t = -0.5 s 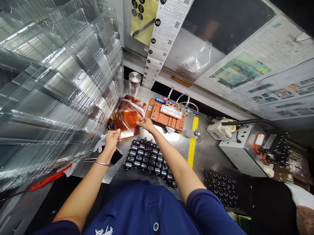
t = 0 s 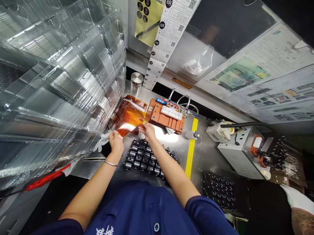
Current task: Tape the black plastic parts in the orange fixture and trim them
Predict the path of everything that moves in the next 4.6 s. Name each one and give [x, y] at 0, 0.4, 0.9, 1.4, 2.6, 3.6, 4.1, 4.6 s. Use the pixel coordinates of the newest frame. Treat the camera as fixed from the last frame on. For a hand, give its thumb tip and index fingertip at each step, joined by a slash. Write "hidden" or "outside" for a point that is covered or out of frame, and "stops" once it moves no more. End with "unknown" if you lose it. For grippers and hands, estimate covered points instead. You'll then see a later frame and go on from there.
amber tape strip: [132, 122] [133, 120] [132, 121] [132, 119] [155, 126] [188, 131] [186, 121] [176, 114]
left hand: [118, 128]/[118, 133] [135, 134]/[133, 134] [122, 125]/[120, 123] [138, 128]/[134, 128] [119, 125]/[117, 125] [197, 116]/[198, 117] [182, 119]/[177, 121] [167, 111]/[163, 112]
right hand: [142, 122]/[144, 124] [140, 124]/[142, 127] [143, 123]/[143, 125] [135, 128]/[132, 128] [175, 122]/[174, 124] [188, 141]/[184, 139] [193, 125]/[191, 126] [182, 121]/[182, 123]

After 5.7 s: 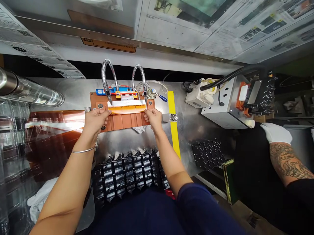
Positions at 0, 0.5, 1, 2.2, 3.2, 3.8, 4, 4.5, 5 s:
black plastic part: [162, 173] [163, 172] [133, 127] [127, 110] [129, 146] hidden hidden hidden hidden
left hand: [110, 110]/[107, 114] [106, 112]/[106, 114] [115, 140]/[113, 131] [116, 113]/[104, 105] [114, 160]/[108, 149] unknown
right hand: [144, 109]/[146, 113] [158, 173]/[163, 161] [145, 136]/[143, 126] [140, 112]/[142, 105] [153, 145]/[148, 134] [99, 225]/[88, 211] [84, 195]/[74, 184] [70, 176]/[72, 169] [67, 186]/[66, 175]

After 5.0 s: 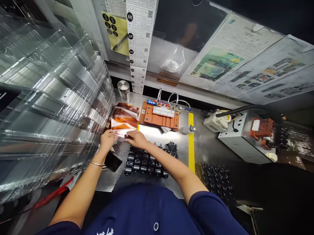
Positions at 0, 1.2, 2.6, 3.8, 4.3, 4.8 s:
amber tape strip: [124, 125] [150, 128] [180, 120] [165, 113] stops
right hand: [125, 140]/[125, 135] [164, 125]/[162, 126] [187, 123]/[184, 124] [174, 118]/[174, 119] [174, 118]/[174, 119] [177, 123]/[177, 125]

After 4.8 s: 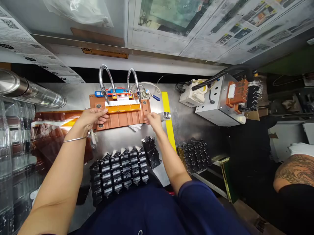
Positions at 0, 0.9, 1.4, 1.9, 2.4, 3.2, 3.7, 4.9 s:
black plastic part: [152, 152] [127, 125] [126, 109] [126, 108] [124, 127] hidden hidden hidden
blue-handled valve lever: [156, 97] [156, 97] [156, 97] [157, 89] stops
left hand: [107, 111]/[104, 113] [116, 130]/[111, 127] [116, 118]/[115, 113] [116, 117]/[117, 113] unknown
right hand: [146, 116]/[146, 118] [144, 122]/[137, 127] [146, 112]/[146, 111] [156, 93]/[156, 90] [143, 139]/[142, 125] [98, 208]/[90, 206] [64, 172]/[62, 165] outside/[81, 227]

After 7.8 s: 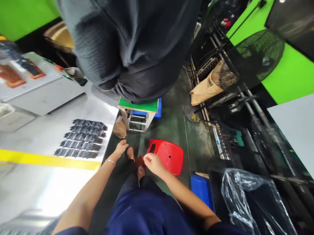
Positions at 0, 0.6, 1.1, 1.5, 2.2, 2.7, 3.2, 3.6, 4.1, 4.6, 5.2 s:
black plastic part: [26, 228] [26, 228] [26, 228] [26, 228] [26, 228] [26, 228] [26, 228] [26, 228] outside outside outside
amber tape strip: [139, 161] outside outside outside outside outside outside outside outside hidden hidden
left hand: [130, 142]/[129, 141] outside outside outside outside outside outside outside outside outside outside
right hand: [144, 159]/[143, 161] [23, 225]/[26, 229] outside outside outside outside outside outside outside outside outside

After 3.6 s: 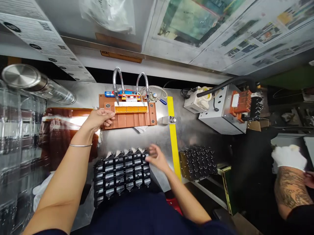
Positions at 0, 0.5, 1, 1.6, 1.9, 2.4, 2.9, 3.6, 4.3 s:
black plastic part: [146, 168] [137, 127] [132, 109] [131, 111] [132, 146] hidden hidden hidden hidden
amber tape strip: hidden hidden hidden hidden hidden hidden hidden [61, 153] [55, 166]
blue-handled valve lever: [163, 102] [163, 102] [162, 101] [164, 94] stops
left hand: [116, 114]/[113, 114] [123, 133]/[122, 127] [125, 118]/[127, 114] [121, 116]/[113, 110] [116, 167]/[120, 162] unknown
right hand: [144, 158]/[149, 146] [145, 136]/[141, 129] [161, 104]/[162, 99] [144, 118]/[148, 109] [150, 149]/[145, 143] [114, 226]/[103, 206] [67, 181]/[58, 164] [67, 181]/[60, 169] [59, 181]/[59, 184]

